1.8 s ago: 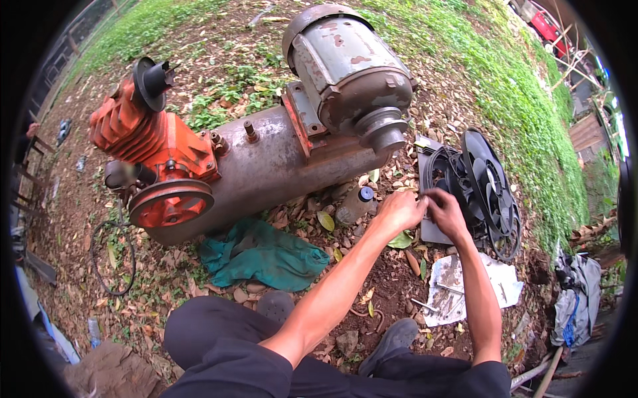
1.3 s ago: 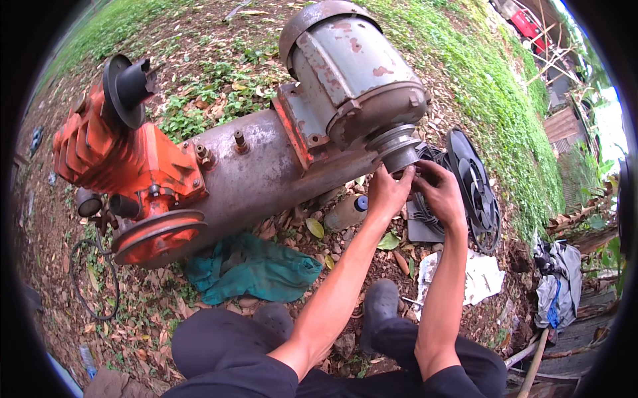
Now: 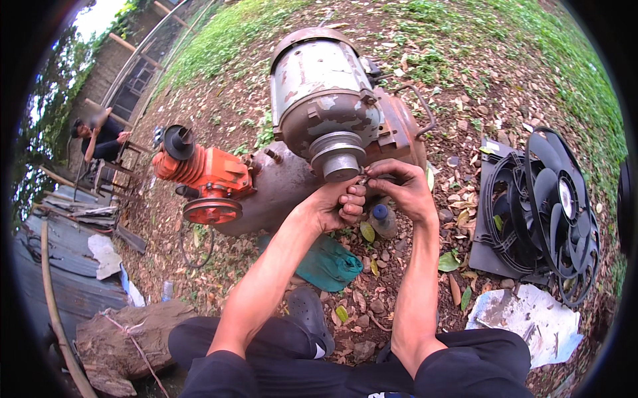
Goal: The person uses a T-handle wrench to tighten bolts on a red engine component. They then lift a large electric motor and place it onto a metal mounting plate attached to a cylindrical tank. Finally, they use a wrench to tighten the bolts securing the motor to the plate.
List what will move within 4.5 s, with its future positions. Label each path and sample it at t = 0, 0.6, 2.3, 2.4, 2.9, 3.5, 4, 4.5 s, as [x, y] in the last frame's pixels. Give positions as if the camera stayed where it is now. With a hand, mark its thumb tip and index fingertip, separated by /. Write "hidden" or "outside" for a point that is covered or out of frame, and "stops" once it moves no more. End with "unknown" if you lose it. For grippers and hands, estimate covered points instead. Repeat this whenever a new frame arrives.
small metal bolt with nut: [363, 179] [321, 190] hidden hidden hidden hidden hidden hidden
left hand: [359, 174]/[351, 191] [318, 189]/[320, 193] [310, 161]/[306, 152] [310, 162]/[306, 153] [312, 162]/[308, 153] [310, 159]/[306, 154] [303, 162]/[302, 161] [304, 160]/[304, 160]
right hand: [371, 184]/[369, 175] [328, 194]/[326, 189] [338, 166]/[342, 152] [337, 166]/[343, 153] [332, 167]/[338, 155] [332, 166]/[339, 155] [334, 166]/[340, 155] [341, 167]/[349, 155]

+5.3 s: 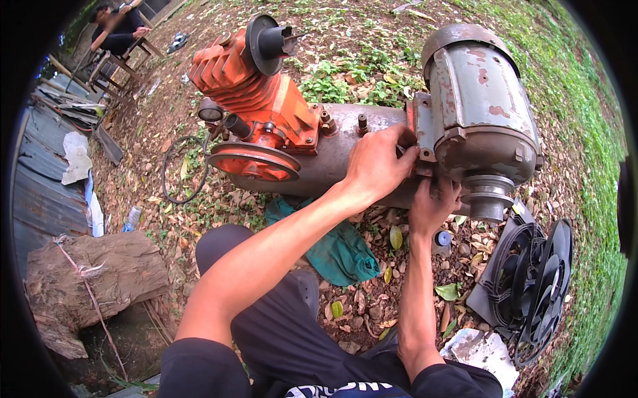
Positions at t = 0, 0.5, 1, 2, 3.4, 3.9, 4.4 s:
left hand: [414, 149]/[409, 142] [415, 151]/[410, 142] [418, 148]/[414, 138] [419, 110]/[413, 108] [416, 130]/[411, 118] [426, 156]/[421, 134] [426, 156]/[424, 135]

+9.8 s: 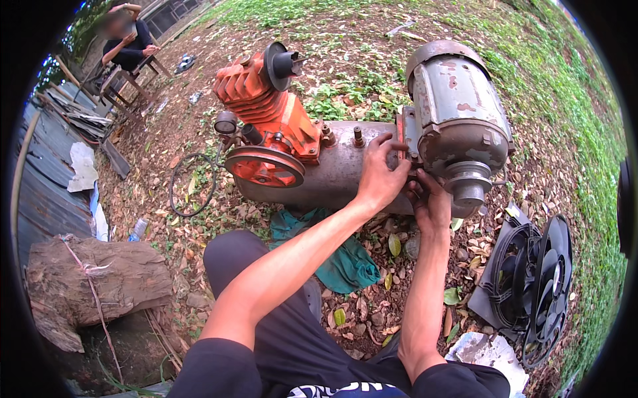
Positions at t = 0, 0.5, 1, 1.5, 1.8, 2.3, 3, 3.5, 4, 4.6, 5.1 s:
left hand: [407, 164]/[407, 150] [413, 158]/[409, 150] [413, 156]/[412, 148] [411, 157]/[410, 149] [411, 157]/[412, 147] [404, 125]/[409, 128] [396, 117]/[400, 118] [460, 302]/[470, 275] [464, 337]/[465, 333] [457, 335]/[456, 330] [455, 340]/[455, 334]
right hand: [421, 173]/[422, 167] [420, 174]/[423, 165] [421, 173]/[423, 167] [420, 174]/[424, 167] [421, 173]/[422, 167] [424, 171]/[424, 166] [413, 160]/[406, 162] [489, 310]/[485, 317] [448, 378]/[448, 380] [453, 381]/[455, 379] [456, 387]/[458, 387]

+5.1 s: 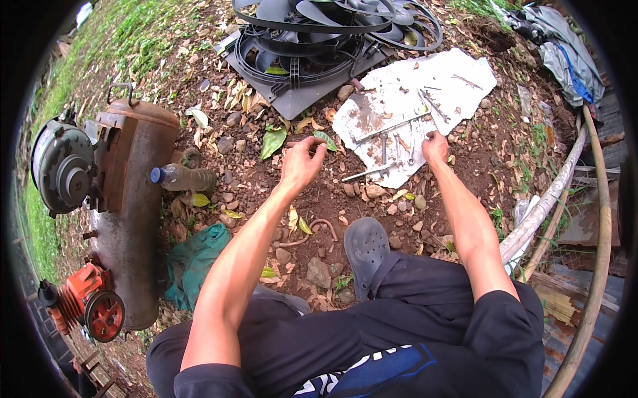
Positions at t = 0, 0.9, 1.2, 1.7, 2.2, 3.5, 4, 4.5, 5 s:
open-ended steel wrench: [412, 148] [412, 148] [412, 148] [409, 150] [419, 143] [359, 70] [170, 99] [88, 198] [84, 245]
left hand: [324, 145]/[321, 142] [326, 147]/[324, 144] [328, 148]/[325, 145] [330, 152]/[325, 149] [321, 154]/[318, 150] [298, 111]/[300, 114] [143, 104]/[155, 100] [56, 183]/[80, 179] [54, 248]/[68, 226]
right hand: [425, 139]/[428, 135] [419, 140]/[426, 144] [417, 136]/[425, 136] [405, 142]/[417, 141] [410, 137]/[410, 142] [376, 64]/[370, 65] [199, 94]/[180, 101] [104, 199]/[92, 198] [117, 238]/[92, 239]

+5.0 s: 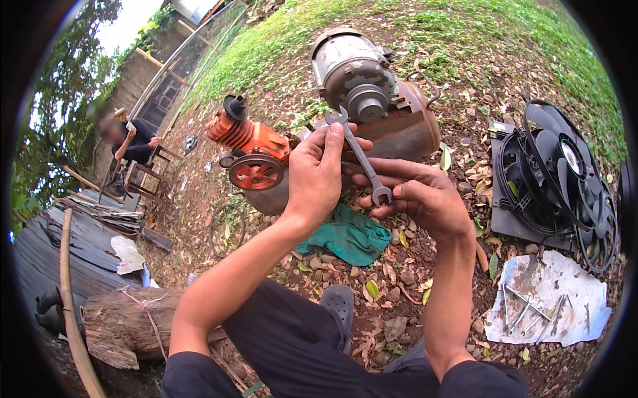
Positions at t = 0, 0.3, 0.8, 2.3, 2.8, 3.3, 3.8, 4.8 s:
open-ended steel wrench: [359, 155] [341, 149] [301, 194] [327, 182] [347, 133] [355, 133] [363, 133] [343, 113]
left hand: [338, 124]/[357, 129] [307, 125]/[321, 121] [243, 179]/[282, 168] [317, 190]/[325, 186] [343, 132]/[341, 128] [346, 130]/[347, 127] [361, 143]/[357, 138] [338, 116]/[344, 108]
right hand: [400, 193]/[370, 162] [368, 185]/[360, 165] [339, 194]/[333, 171] [328, 150]/[328, 122] [332, 71]/[348, 47] stops

